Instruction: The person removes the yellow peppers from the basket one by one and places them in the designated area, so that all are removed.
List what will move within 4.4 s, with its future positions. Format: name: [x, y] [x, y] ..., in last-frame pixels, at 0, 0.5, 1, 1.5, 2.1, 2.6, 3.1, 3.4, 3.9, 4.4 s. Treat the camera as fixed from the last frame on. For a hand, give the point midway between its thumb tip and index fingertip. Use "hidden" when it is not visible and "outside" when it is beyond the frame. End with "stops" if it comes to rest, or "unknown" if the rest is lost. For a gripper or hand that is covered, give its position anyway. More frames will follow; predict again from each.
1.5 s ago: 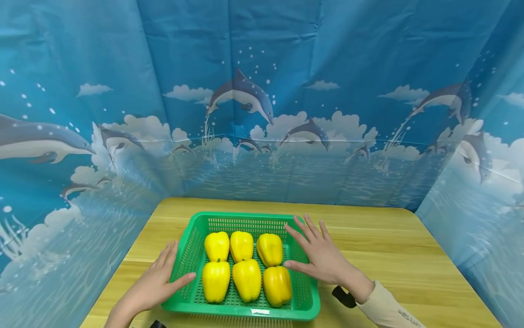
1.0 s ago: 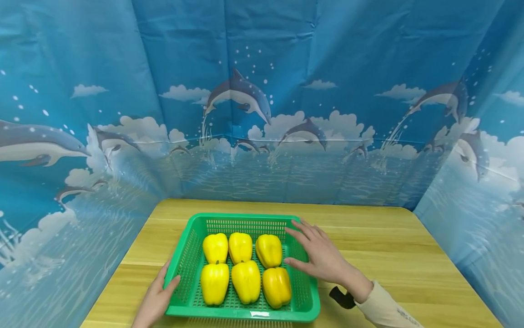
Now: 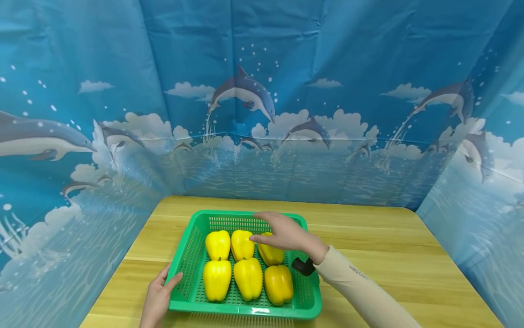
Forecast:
right hand: [259, 227] [233, 232] [221, 233] [219, 236] stops

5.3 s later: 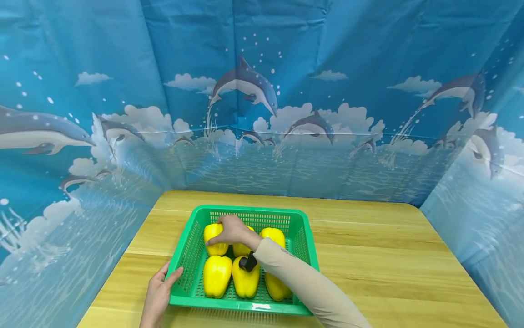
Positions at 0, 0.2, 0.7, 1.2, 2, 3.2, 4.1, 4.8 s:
yellow bell pepper: [215, 240] [215, 240] [216, 237] [216, 233] [221, 221] [261, 202] [308, 207] [333, 220]
right hand: [219, 233] [219, 233] [220, 230] [221, 227] [225, 216] [267, 196] [316, 199] [341, 212]

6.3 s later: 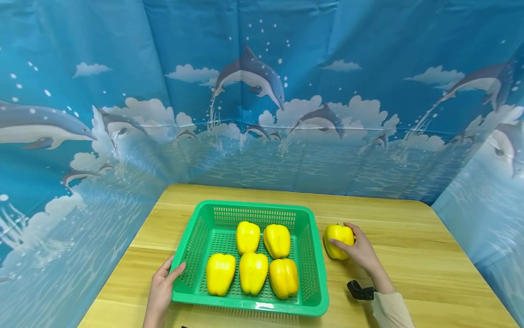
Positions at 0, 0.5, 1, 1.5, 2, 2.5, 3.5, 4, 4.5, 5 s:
right hand: [346, 230] [346, 229] [345, 229] [345, 230] [346, 230] [352, 221] [297, 211] [268, 218] [254, 222] [251, 224]

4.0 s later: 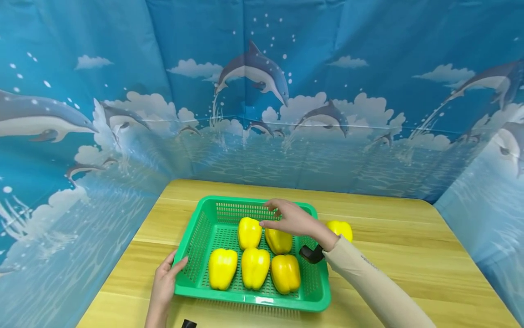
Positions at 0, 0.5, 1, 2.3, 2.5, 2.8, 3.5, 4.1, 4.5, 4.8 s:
yellow bell pepper: [250, 233] [250, 233] [249, 234] [248, 234] [247, 234] [248, 235] [245, 231] [244, 220] [244, 212] [246, 210]
right hand: [269, 215] [255, 219] [253, 221] [249, 226] [249, 226] [249, 228] [249, 225] [249, 212] [251, 205] [254, 204]

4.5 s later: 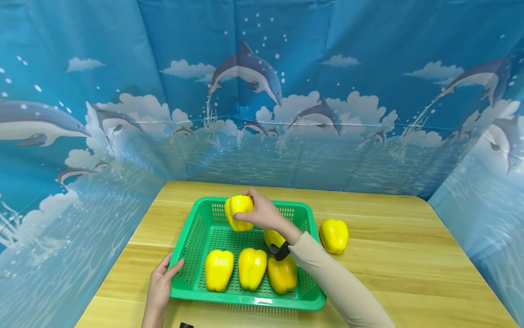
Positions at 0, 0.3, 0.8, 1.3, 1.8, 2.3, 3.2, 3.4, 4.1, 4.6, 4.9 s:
yellow bell pepper: [240, 212] [242, 210] [254, 211] [267, 208] [291, 208] [315, 210] [351, 212] [357, 215] [367, 221] [366, 227] [365, 231]
right hand: [246, 205] [249, 203] [260, 205] [274, 200] [298, 201] [326, 203] [362, 204] [369, 206] [380, 212] [377, 218] [375, 223]

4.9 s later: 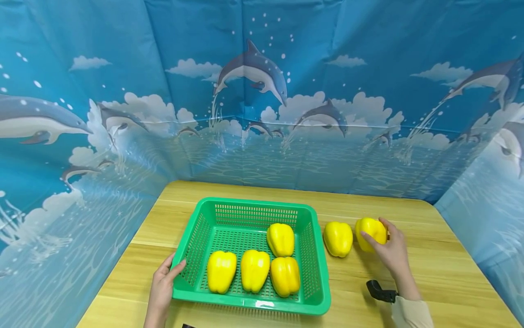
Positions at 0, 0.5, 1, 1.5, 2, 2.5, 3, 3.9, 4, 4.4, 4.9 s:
right hand: [380, 226] [377, 229] [376, 229] [376, 230] [377, 230] [381, 230] [384, 225] [378, 219] [375, 219] [358, 216] [334, 210]

